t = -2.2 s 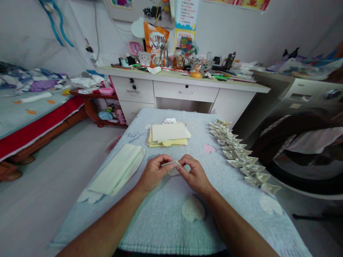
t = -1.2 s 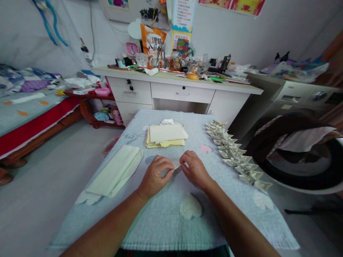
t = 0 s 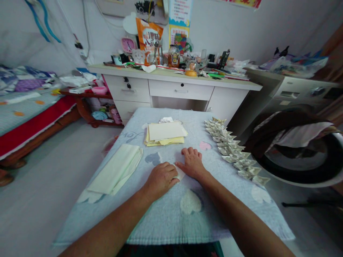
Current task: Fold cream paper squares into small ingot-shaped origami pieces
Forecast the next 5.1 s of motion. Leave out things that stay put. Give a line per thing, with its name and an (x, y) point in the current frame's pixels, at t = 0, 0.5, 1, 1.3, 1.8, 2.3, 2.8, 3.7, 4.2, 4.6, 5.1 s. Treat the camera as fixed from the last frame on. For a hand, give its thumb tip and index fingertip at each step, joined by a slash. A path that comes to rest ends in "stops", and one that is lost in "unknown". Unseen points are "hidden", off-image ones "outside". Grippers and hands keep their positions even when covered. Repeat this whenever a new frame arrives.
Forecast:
left hand: (179, 181)/(176, 179) (178, 180)/(180, 172) (177, 180)/(180, 175) (177, 180)/(180, 174) (178, 177)/(179, 173) (172, 175)/(173, 163) (174, 179)/(179, 174) (171, 170)/(169, 169) (167, 177)/(176, 174) (175, 178)/(175, 174) (175, 173)/(174, 175)
right hand: (176, 162)/(182, 155) (183, 161)/(183, 152) (180, 165)/(180, 150) (179, 161)/(179, 147) (185, 168)/(182, 153) (190, 170)/(184, 153) (191, 173)/(186, 165) (181, 174)/(177, 168) (180, 186)/(178, 173) (179, 175)/(180, 176) (183, 173)/(181, 173)

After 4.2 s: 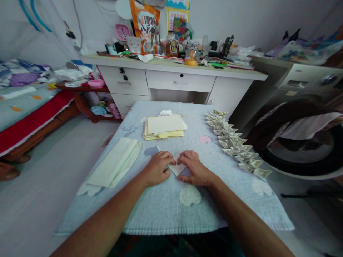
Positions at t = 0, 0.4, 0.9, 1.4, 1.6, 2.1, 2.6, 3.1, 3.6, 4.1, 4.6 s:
left hand: (166, 170)/(175, 167) (174, 171)/(174, 168) (174, 167)/(174, 168) (173, 165)/(172, 167) (173, 165)/(172, 166) (171, 165)/(170, 166) (171, 162)/(170, 165) (171, 162)/(169, 165) (171, 162)/(169, 164) (168, 161)/(169, 160) (177, 169)/(180, 168)
right hand: (179, 179)/(177, 166) (178, 169)/(179, 169) (183, 167)/(181, 166) (182, 165)/(183, 167) (180, 166)/(181, 163) (180, 164)/(182, 165) (182, 162)/(184, 163) stops

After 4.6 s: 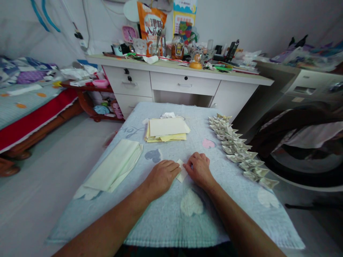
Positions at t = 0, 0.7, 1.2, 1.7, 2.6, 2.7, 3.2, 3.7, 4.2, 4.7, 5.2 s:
small folded cream paper: (181, 171) (182, 171) (180, 172) (179, 173) (181, 171) (180, 171) (178, 171) (179, 171) (180, 163) (182, 161) (181, 165)
left hand: (179, 174)/(182, 174) (177, 174)/(181, 172) (177, 170)/(181, 171) (175, 168)/(180, 164) (175, 169)/(181, 164) (175, 169)/(181, 164) (168, 168)/(175, 158) (177, 167)/(177, 162) (175, 162)/(177, 160) (180, 166)/(177, 163) (172, 169)/(177, 169)
right hand: (185, 165)/(188, 168) (193, 163)/(193, 164) (183, 165)/(185, 167) (180, 168)/(186, 163) (191, 163)/(192, 152) (184, 164)/(188, 151) (180, 167)/(185, 148) (181, 167)/(182, 160) (184, 162)/(184, 158) (182, 165)/(184, 166) (189, 168)/(184, 166)

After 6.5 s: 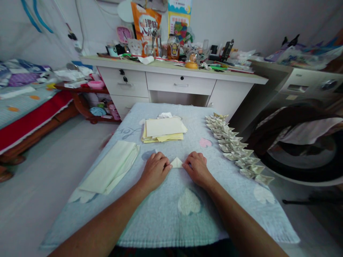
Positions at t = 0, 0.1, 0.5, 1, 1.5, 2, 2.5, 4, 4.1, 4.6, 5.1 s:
left hand: (171, 166)/(168, 168) (170, 165)/(169, 167) (170, 164)/(168, 167) (170, 163)/(168, 167) (169, 164)/(173, 161) (175, 171)/(180, 169) (174, 171)/(181, 169) (166, 166)/(167, 166) (165, 165)/(167, 165) (168, 167)/(167, 166) (169, 164)/(170, 167)

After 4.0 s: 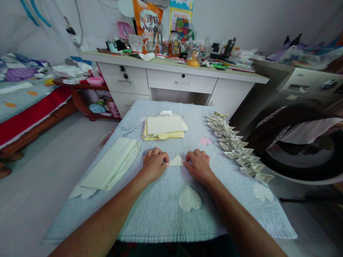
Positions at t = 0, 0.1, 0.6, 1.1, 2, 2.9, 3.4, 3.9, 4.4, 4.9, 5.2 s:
left hand: (167, 163)/(168, 163) (166, 163)/(168, 163) (168, 164)/(167, 164) (170, 162)/(171, 164) (170, 159)/(171, 162) (175, 160)/(173, 163) (175, 162)/(180, 157) (176, 164)/(180, 157) (178, 165)/(180, 157) (176, 163)/(178, 155) (175, 161)/(176, 154)
right hand: (185, 162)/(187, 161) (185, 163)/(187, 161) (185, 163)/(186, 161) (182, 163)/(184, 160) (181, 162)/(183, 164) (178, 167)/(180, 167) (181, 160)/(184, 163) (181, 166)/(182, 162) (181, 164)/(184, 163) (183, 161)/(184, 155) (185, 161)/(178, 159)

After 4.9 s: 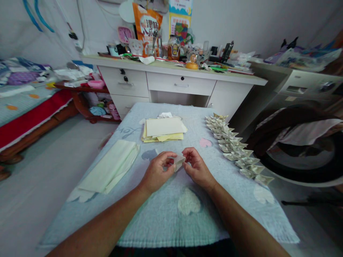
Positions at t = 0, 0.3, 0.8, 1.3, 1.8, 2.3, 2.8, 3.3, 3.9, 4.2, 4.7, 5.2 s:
small folded cream paper: (179, 162) (177, 162) (176, 164) (176, 165) (177, 169) (180, 167) (177, 162) (176, 168) stops
left hand: (175, 165)/(177, 157) (174, 163)/(175, 156) (177, 166)/(172, 151) (181, 169)/(177, 167) (180, 173)/(176, 172) (178, 167)/(178, 162) (176, 162)/(176, 160) (174, 171)/(179, 167) (173, 172)/(174, 172) (173, 171)/(173, 174) (172, 169)/(173, 172) (171, 166)/(171, 170)
right hand: (182, 163)/(183, 157) (184, 163)/(177, 161) (182, 163)/(181, 152) (180, 162)/(182, 164) (179, 165)/(182, 171) (181, 161)/(182, 162) (184, 169)/(178, 161) (185, 171)/(179, 168) (180, 175)/(178, 170) (179, 171)/(177, 172) (180, 170)/(180, 170) (180, 166)/(180, 168)

